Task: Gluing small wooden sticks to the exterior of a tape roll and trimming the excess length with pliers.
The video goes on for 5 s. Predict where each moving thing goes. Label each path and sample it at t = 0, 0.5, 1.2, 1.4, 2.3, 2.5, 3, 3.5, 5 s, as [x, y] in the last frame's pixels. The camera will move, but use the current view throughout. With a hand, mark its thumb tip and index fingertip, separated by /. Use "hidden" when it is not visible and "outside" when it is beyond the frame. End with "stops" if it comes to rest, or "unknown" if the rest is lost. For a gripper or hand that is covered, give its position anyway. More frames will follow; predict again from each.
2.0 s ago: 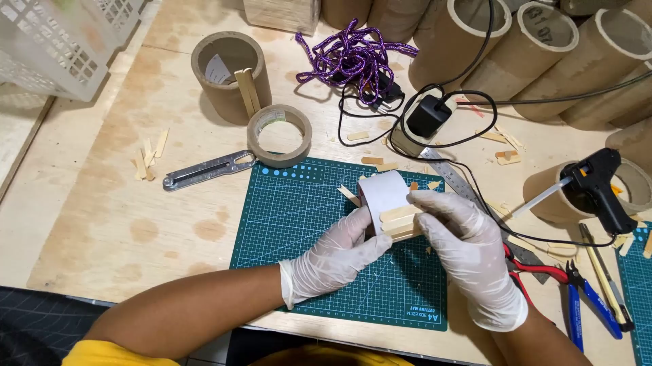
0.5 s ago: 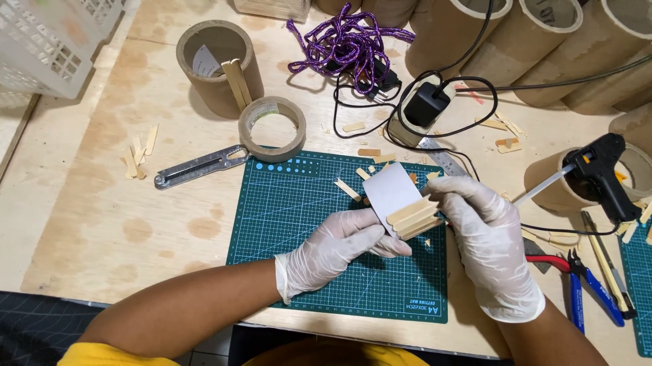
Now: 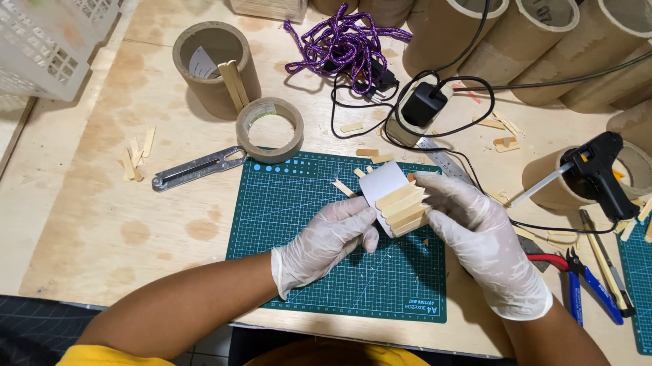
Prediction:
white tape roll with wooden sticks: [393, 199] [394, 197] [394, 213] [395, 209] [376, 195] [375, 197] [371, 190] [361, 176] [360, 187]
blue-handled cutting pliers: [584, 285] [584, 285] [584, 285] [584, 285] [584, 285] [584, 285] [584, 285] [584, 285] [613, 301]
left hand: [372, 213]/[392, 200] [366, 202]/[397, 189] [397, 260]/[410, 227] [398, 252]/[409, 224] [361, 204]/[378, 172] [362, 209]/[379, 173] [372, 222]/[384, 188] [352, 202]/[364, 171] [358, 191]/[364, 162]
right hand: [427, 215]/[417, 177] [435, 210]/[430, 181] [432, 217]/[431, 202] [430, 216]/[431, 204] [405, 231]/[400, 204] [415, 231]/[398, 206] [424, 232]/[402, 209] [455, 218]/[444, 207] [560, 297]/[584, 261]

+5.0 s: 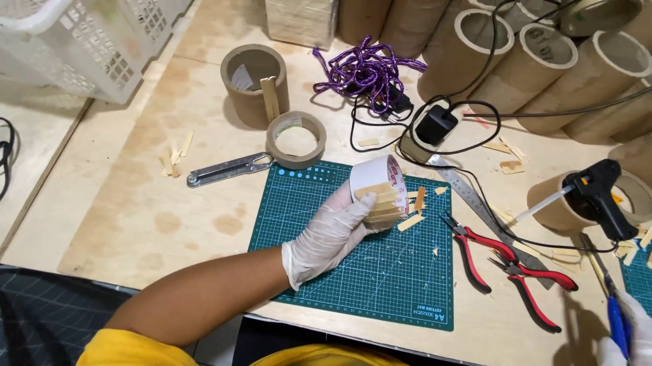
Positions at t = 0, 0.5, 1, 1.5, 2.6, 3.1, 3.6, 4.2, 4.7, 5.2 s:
white tape roll with wooden sticks: [379, 191] [393, 197] [393, 197] [390, 198] [387, 196] [389, 197] [391, 201] [394, 200] [394, 202] [377, 188]
blue-handled cutting pliers: [617, 320] [445, 274] [431, 263] [430, 262] [439, 257] [432, 257] [428, 259] [428, 261] [427, 263] [416, 239]
left hand: [377, 193]/[383, 170] [388, 214]/[397, 182] [394, 224]/[398, 178] [393, 225]/[392, 180] [389, 221]/[391, 181] [394, 225]/[395, 185] [395, 227]/[395, 188] [394, 233]/[393, 193] [392, 236]/[391, 193] [384, 215]/[382, 181]
right hand: [565, 315]/[588, 282] [430, 286]/[443, 236] [418, 279]/[431, 230] [415, 277]/[428, 234] [426, 274]/[433, 238] [419, 275]/[427, 231] [417, 276]/[420, 236] [410, 272]/[428, 233] [406, 272]/[429, 243] [407, 239]/[421, 237]

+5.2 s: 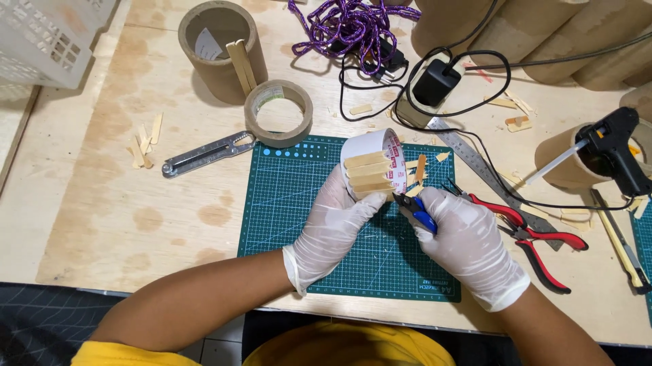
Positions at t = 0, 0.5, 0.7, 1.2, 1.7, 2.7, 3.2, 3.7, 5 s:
right hand: [408, 213]/[423, 211] [410, 227]/[423, 194] [408, 229]/[421, 194] [405, 233]/[418, 195] [400, 229]/[413, 200] [409, 214]/[406, 190] [388, 227]/[407, 183] [389, 204]/[414, 192] [404, 219]/[415, 192]

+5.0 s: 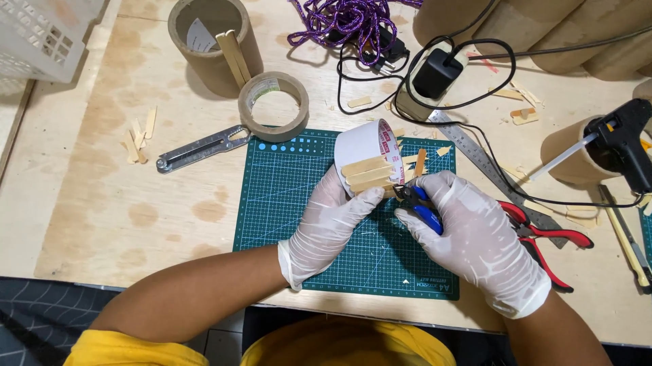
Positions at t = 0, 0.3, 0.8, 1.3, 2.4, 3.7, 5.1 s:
white tape roll with wooden sticks: [369, 158] [368, 159] [367, 160] [359, 160] [356, 160] [363, 159] [357, 162]
blue-handled cutting pliers: [421, 208] [419, 209] [416, 209] [413, 201] [412, 200] [417, 200] [410, 197]
right hand: [400, 218]/[412, 190] [397, 217]/[414, 189] [387, 212]/[412, 194] [391, 200]/[401, 191] [399, 200]/[408, 201] [408, 199]/[404, 163] [398, 192]/[412, 199]

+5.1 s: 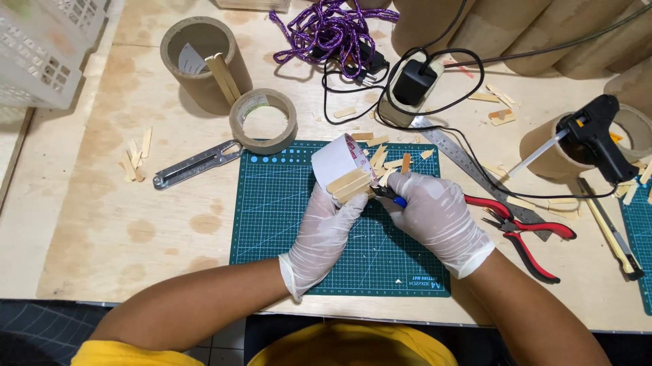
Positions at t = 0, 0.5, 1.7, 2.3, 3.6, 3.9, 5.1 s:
white tape roll with wooden sticks: [342, 169] [349, 165] [342, 166] [343, 162] [338, 158] [359, 172] [339, 159]
blue-handled cutting pliers: [396, 199] [403, 204] [398, 200] [399, 199] [440, 206] [444, 217] [411, 242]
left hand: [371, 194]/[353, 157] [373, 196]/[356, 155] [365, 192]/[352, 159] [367, 191]/[353, 156] [321, 169]/[333, 130] [340, 179]/[361, 141] [311, 169]/[344, 137]
right hand: [385, 195]/[398, 201] [384, 209]/[388, 190] [378, 199]/[395, 199] [380, 206]/[401, 189] [419, 205]/[409, 176] [420, 217]/[401, 173] [411, 222]/[376, 205]

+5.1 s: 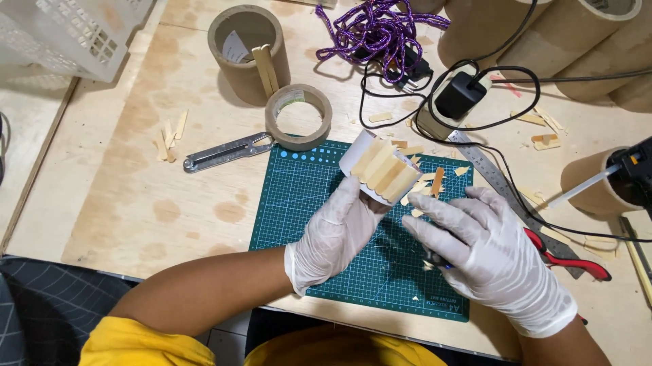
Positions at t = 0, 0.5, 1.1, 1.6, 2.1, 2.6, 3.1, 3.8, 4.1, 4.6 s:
white tape roll with wooden sticks: [379, 168] [392, 177] [381, 169] [398, 185] [400, 191] [388, 183] [389, 166] [376, 159] [380, 160] [381, 165]
blue-handled cutting pliers: [442, 262] [477, 282] [440, 285] [476, 247] [461, 248] [483, 233] [483, 248] [473, 244] [459, 236] [466, 225]
left hand: [351, 175]/[386, 145] [373, 201]/[396, 167] [363, 186]/[395, 159] [380, 208]/[403, 184] [383, 209]/[411, 200] [363, 185]/[393, 161] [371, 189]/[397, 156] [357, 181]/[375, 138] [384, 188]/[385, 141] [391, 192]/[391, 151]
right hand: [443, 241]/[410, 220] [479, 311]/[457, 279] [430, 298]/[398, 271] [455, 236]/[441, 208] [449, 252]/[433, 211] [462, 236]/[471, 210] [463, 256]/[444, 228] [457, 252]/[437, 226] [446, 245]/[432, 214] [444, 226]/[440, 182]

